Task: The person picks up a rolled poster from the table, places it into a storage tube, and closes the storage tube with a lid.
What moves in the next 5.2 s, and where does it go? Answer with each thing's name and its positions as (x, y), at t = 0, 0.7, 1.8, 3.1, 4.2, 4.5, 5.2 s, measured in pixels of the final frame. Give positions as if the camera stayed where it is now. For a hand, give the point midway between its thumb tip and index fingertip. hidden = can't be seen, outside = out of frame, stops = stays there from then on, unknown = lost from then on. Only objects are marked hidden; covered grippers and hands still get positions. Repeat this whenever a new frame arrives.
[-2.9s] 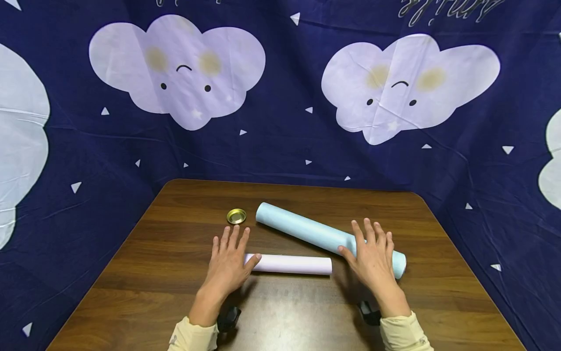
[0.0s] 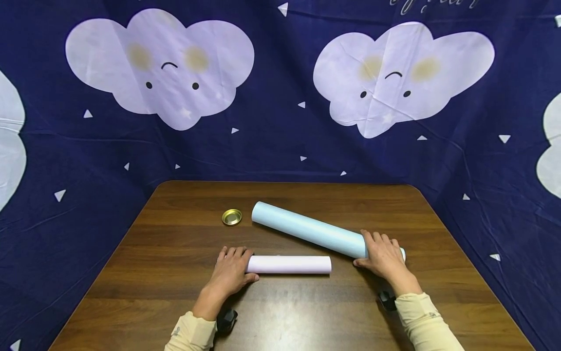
white rolled poster: (275, 264) (275, 264) (275, 264) (275, 264) (271, 261) (269, 260) (259, 254)
light blue storage tube: (326, 236) (326, 236) (326, 236) (326, 237) (331, 234) (334, 232) (343, 231)
left hand: (255, 266) (255, 266) (254, 267) (253, 267) (249, 264) (247, 263) (236, 258)
right hand: (360, 248) (360, 248) (360, 250) (360, 249) (366, 246) (369, 246) (379, 243)

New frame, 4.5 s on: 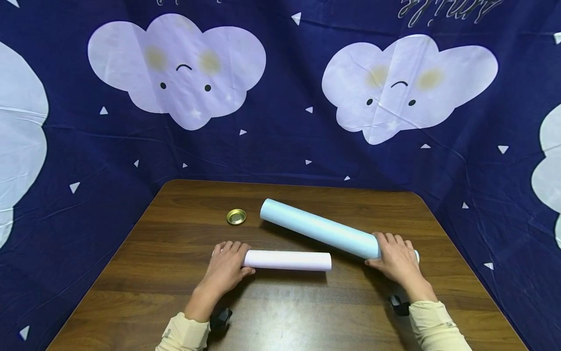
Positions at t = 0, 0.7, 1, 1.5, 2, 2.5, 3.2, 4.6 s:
white rolled poster: (273, 259) (264, 253) (260, 249) (249, 246) (241, 243) (231, 241) (222, 239) (208, 233)
light blue storage tube: (337, 235) (347, 234) (352, 233) (357, 231) (361, 228) (365, 229) stops
left hand: (252, 261) (241, 256) (237, 253) (225, 250) (217, 249) (206, 247) (196, 246) (180, 241)
right hand: (372, 249) (382, 247) (388, 246) (393, 245) (398, 242) (403, 242) (409, 243) (413, 242)

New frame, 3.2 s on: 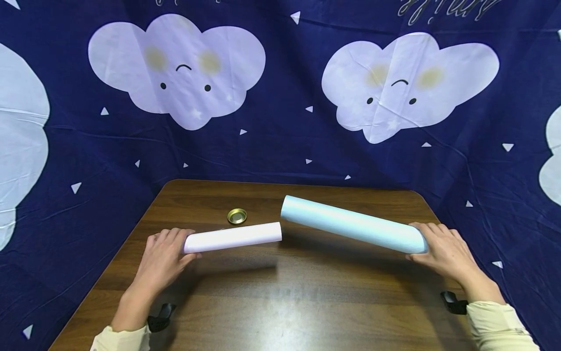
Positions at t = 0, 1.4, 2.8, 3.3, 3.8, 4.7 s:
white rolled poster: (222, 239) (207, 232) (210, 232) (214, 233) (217, 234) (223, 235)
light blue storage tube: (370, 229) (369, 231) (364, 236) (363, 236) (361, 237) (358, 238)
left hand: (196, 246) (180, 241) (182, 239) (185, 240) (189, 241) (194, 240)

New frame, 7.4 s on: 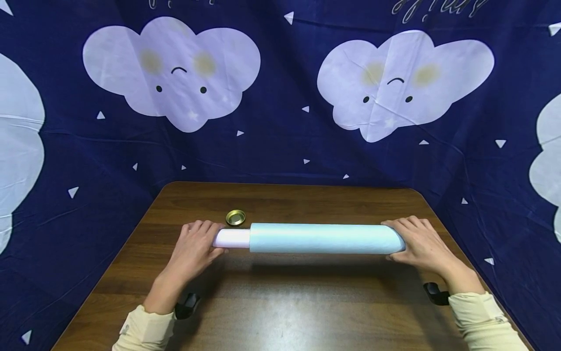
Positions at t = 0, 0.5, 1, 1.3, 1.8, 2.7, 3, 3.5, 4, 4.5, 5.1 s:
left hand: (225, 240) (229, 241) (234, 241) (237, 241) (240, 241) (241, 241) (240, 241) (231, 239) (216, 236) (209, 238) (206, 237)

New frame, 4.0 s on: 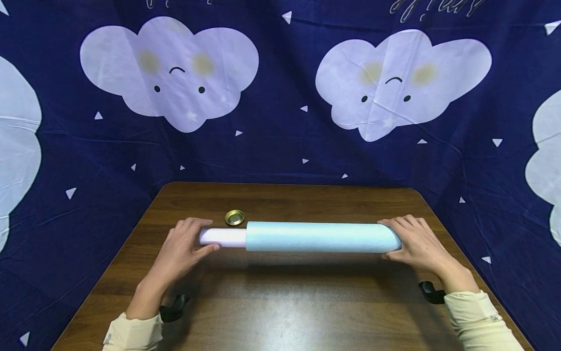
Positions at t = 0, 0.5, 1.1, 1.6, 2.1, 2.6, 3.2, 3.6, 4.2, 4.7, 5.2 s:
left hand: (214, 236) (207, 238) (205, 237) (203, 238) (205, 238) (211, 239) (222, 239) (233, 238) (244, 239) stops

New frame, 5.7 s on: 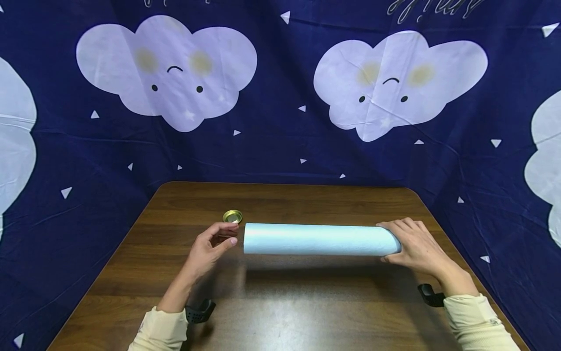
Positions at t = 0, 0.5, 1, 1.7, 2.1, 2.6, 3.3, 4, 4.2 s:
left hand: (237, 233) (235, 225) (234, 216) (234, 214) (236, 213) (237, 214) (236, 216) stops

